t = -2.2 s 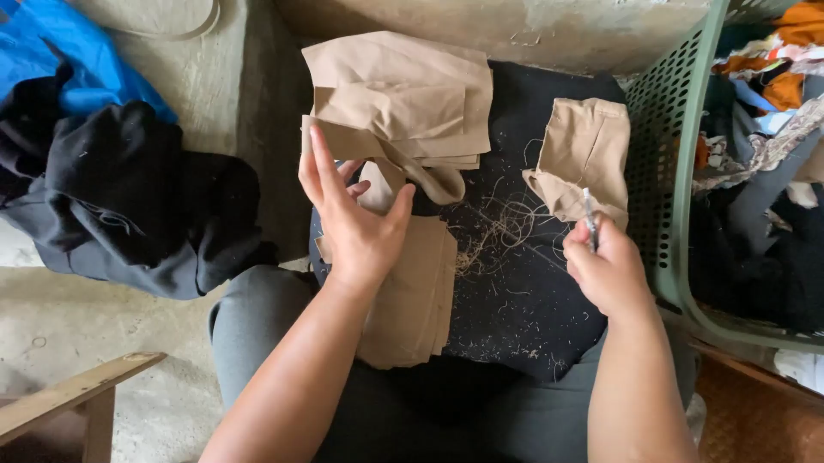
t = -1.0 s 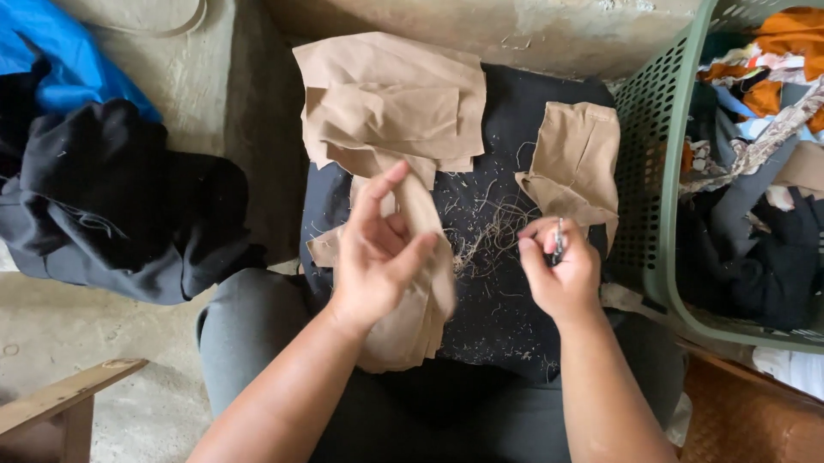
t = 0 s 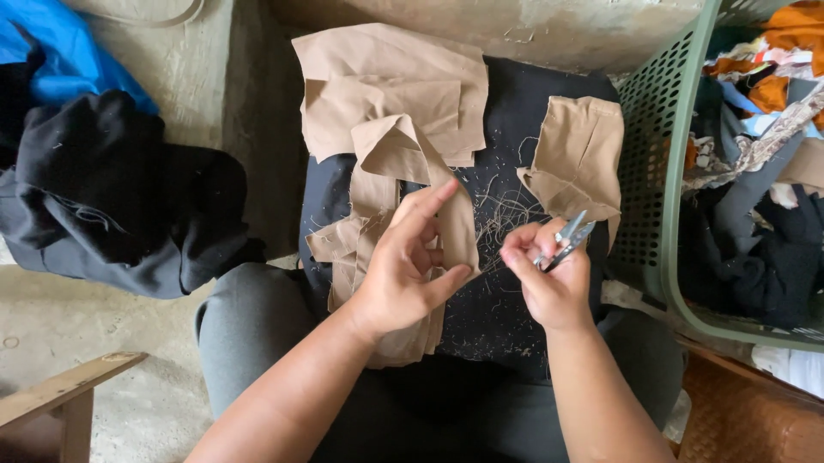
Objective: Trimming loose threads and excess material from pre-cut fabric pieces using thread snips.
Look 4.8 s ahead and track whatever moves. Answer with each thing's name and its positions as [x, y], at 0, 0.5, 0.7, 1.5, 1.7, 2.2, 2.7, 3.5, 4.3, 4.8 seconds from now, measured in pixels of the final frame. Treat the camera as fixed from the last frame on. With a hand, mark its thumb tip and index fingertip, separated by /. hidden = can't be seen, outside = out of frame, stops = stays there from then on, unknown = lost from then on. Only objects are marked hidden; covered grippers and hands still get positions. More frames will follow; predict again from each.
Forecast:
metal thread snips: [566, 242] [520, 258] [528, 254] [549, 240] [558, 235] [554, 236] [577, 233] [538, 246] [551, 237] [626, 221]
long beige fabric strip: [427, 167] [422, 168] [443, 174] [438, 182] [442, 184] [444, 185] [443, 184] [444, 190] [445, 185] [450, 184]
left hand: [466, 270]/[450, 182] [457, 253]/[428, 157] [461, 244]/[460, 195] [478, 270]/[486, 241] [474, 267]/[482, 236] [477, 270]/[485, 240] [466, 258]/[474, 221] [473, 265]/[476, 212] [475, 255]/[477, 201] [474, 264]/[480, 202]
right hand: [510, 253]/[548, 257] [463, 286]/[503, 276] [473, 277]/[511, 271] [493, 257]/[528, 259] [503, 250]/[538, 255] [499, 252]/[535, 252] [520, 239]/[555, 249] [484, 270]/[517, 265] [494, 256]/[531, 253] [565, 220]/[600, 227]

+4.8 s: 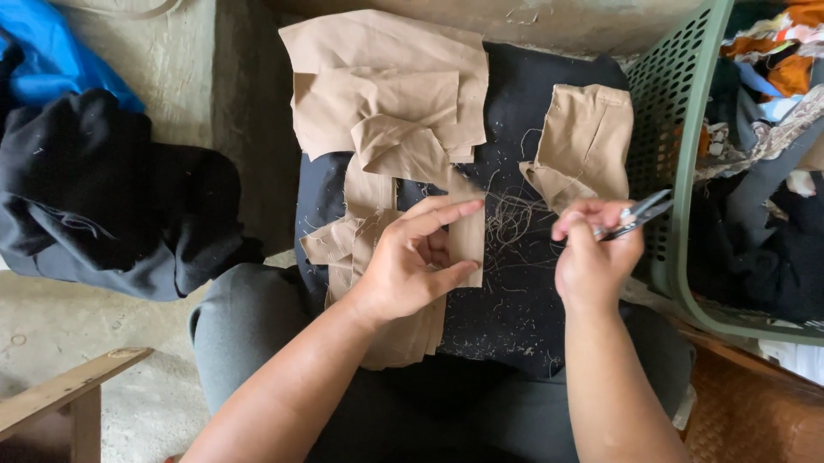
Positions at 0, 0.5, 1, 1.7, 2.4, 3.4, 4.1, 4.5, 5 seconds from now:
metal thread snips: [633, 217] [721, 228] [685, 221] [567, 228] [535, 258] [537, 262] [578, 252] [487, 273] [482, 272]
long beige fabric strip: [447, 184] [392, 146] [342, 143] [408, 223] [432, 218] [457, 240] [451, 233] stops
left hand: [473, 267]/[479, 203] [403, 197]/[362, 135] [316, 172]/[254, 126] [392, 253]/[382, 210] [447, 255]/[439, 228] [474, 282]/[478, 225] [459, 273]/[463, 209] [446, 263]/[444, 199] [453, 268]/[452, 201]
right hand: [569, 215]/[606, 224] [659, 217]/[676, 224] [657, 212]/[683, 212] [528, 216]/[546, 231] [484, 257]/[517, 267] [487, 260]/[513, 279] [547, 240]/[559, 268] [491, 284]/[469, 275] [487, 275]/[472, 266]

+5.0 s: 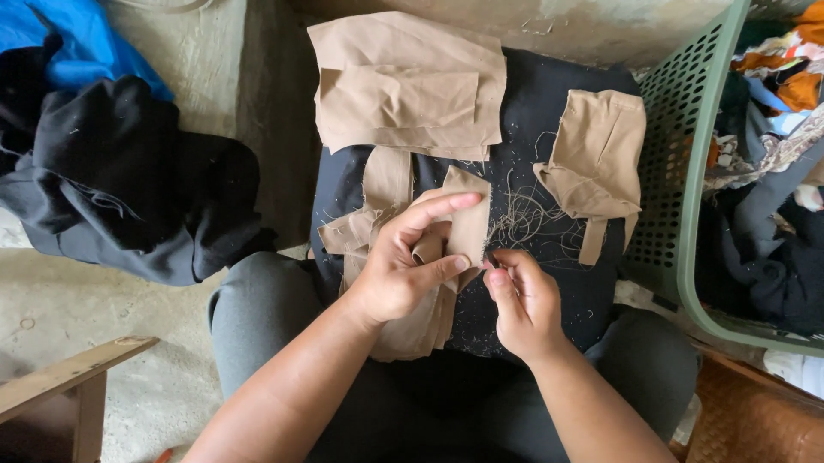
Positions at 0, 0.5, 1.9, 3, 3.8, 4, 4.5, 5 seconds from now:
metal thread snips: [493, 268] [535, 267] [577, 239] [681, 224] [635, 244] [605, 253] [548, 266] [543, 278]
long beige fabric strip: [465, 225] [481, 241] [479, 229] [384, 194] [375, 220] [422, 260] [465, 270] [428, 254]
left hand: [467, 260]/[469, 194] [476, 268]/[490, 207] [475, 269]/[500, 216] [337, 171]/[313, 185] [346, 198]/[333, 181] [421, 257]/[427, 226] [448, 277]/[473, 235] [372, 226]/[390, 194]
right hand: [498, 270]/[483, 262] [500, 262]/[500, 248] [526, 246]/[549, 249] [640, 229]/[657, 220] [601, 222]/[618, 254] [564, 230]/[575, 236] [510, 267]/[503, 253] [517, 272]/[496, 270]

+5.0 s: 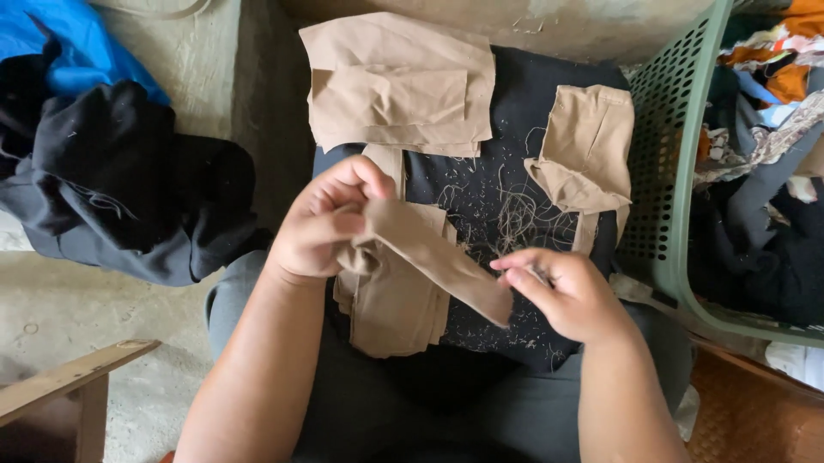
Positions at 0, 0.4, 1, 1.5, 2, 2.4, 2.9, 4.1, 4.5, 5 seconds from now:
metal thread snips: [537, 274] [537, 306] [490, 326] [521, 300] [537, 289] [655, 215] [512, 258] [503, 257] [522, 248] [519, 252]
long beige fabric strip: [422, 251] [421, 264] [420, 257] [453, 272] [439, 232] [415, 219] [456, 255] [430, 205] [468, 207] [457, 218]
left hand: [365, 223]/[383, 192] [432, 251]/[447, 252] [492, 306]/[496, 299] [503, 318]/[538, 273] [487, 251]/[489, 238] [454, 213]/[453, 202] [474, 285]/[475, 234] [421, 209]/[397, 122] [459, 222]/[470, 197] [473, 237]/[465, 196]
right hand: [511, 269]/[490, 266] [508, 330]/[558, 265] [473, 357]/[486, 251] [496, 335]/[537, 218] [513, 331]/[535, 216] [642, 214]/[622, 215] [479, 270]/[479, 216] [473, 277]/[461, 263] [491, 261]/[487, 254] [481, 266]/[479, 250]

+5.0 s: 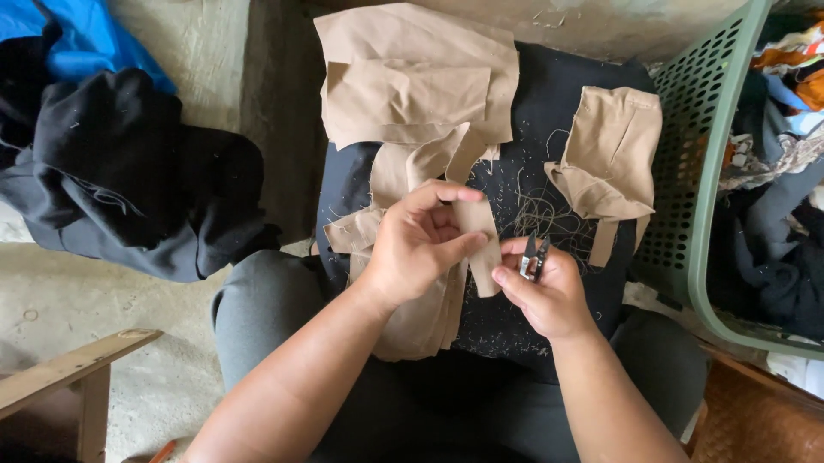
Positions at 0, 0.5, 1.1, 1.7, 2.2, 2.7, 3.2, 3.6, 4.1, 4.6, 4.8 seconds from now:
metal thread snips: [533, 257] [546, 254] [548, 257] [559, 251] [547, 259] [574, 221] [549, 280] [566, 249] [618, 243] [532, 270] [527, 268]
long beige fabric strip: [471, 221] [469, 207] [471, 205] [474, 193] [467, 192] [527, 282] [490, 280] [464, 271] [485, 265] [456, 273] [461, 269]
left hand: [489, 243]/[482, 200] [495, 259]/[502, 228] [493, 259]/[502, 211] [491, 262]/[504, 188] [483, 256]/[499, 194] [469, 415]/[485, 413] [495, 270]/[506, 272] [476, 281]/[496, 294] [462, 273]/[477, 223] [472, 292]/[504, 258] [476, 268]/[499, 235]
right hand: [494, 271]/[492, 254] [500, 269]/[502, 248] [513, 273]/[502, 265] [522, 252]/[518, 234] [515, 264]/[516, 233] [548, 238]/[549, 190] [498, 303]/[516, 241] [531, 264]/[525, 227] [562, 246]/[569, 239] [487, 296]/[488, 264] [482, 280]/[483, 273]

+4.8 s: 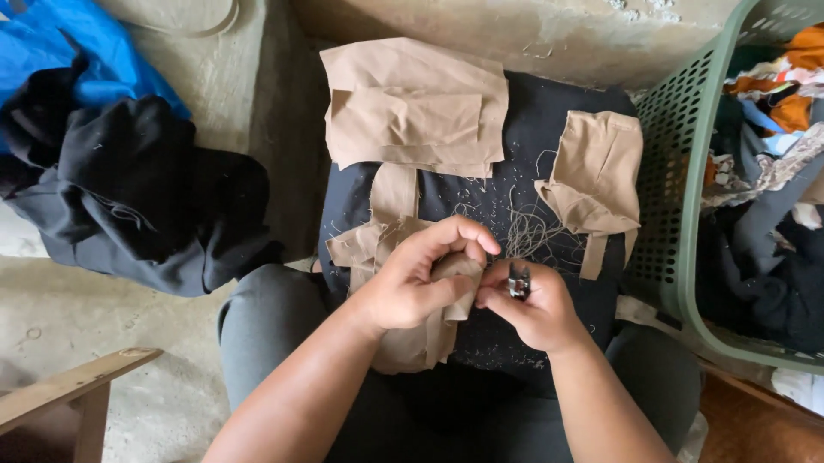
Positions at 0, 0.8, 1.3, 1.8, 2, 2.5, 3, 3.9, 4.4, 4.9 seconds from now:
metal thread snips: [519, 280] [531, 270] [525, 276] [517, 295] [508, 306] [535, 263] [536, 268] [547, 258] [559, 249] [563, 246]
long beige fabric strip: [456, 280] [466, 253] [458, 235] [458, 242] [454, 252] [464, 259] [475, 250] [481, 249] [476, 246] [463, 236]
left hand: [469, 278]/[490, 247] [489, 241]/[492, 248] [485, 272]/[468, 187] [478, 249]/[466, 171] [477, 248]/[470, 173] [473, 253]/[503, 205] [494, 254]/[498, 253] [502, 271]/[509, 237] [491, 266]/[498, 215] [484, 269]/[451, 161]
right hand: [476, 292]/[477, 286] [483, 284]/[489, 257] [481, 283]/[485, 282] [481, 310]/[490, 315] [473, 326]/[482, 328] [492, 268]/[491, 256] [492, 267]/[494, 274] [505, 261]/[504, 253] [516, 253]/[511, 251] [532, 252]/[528, 250]

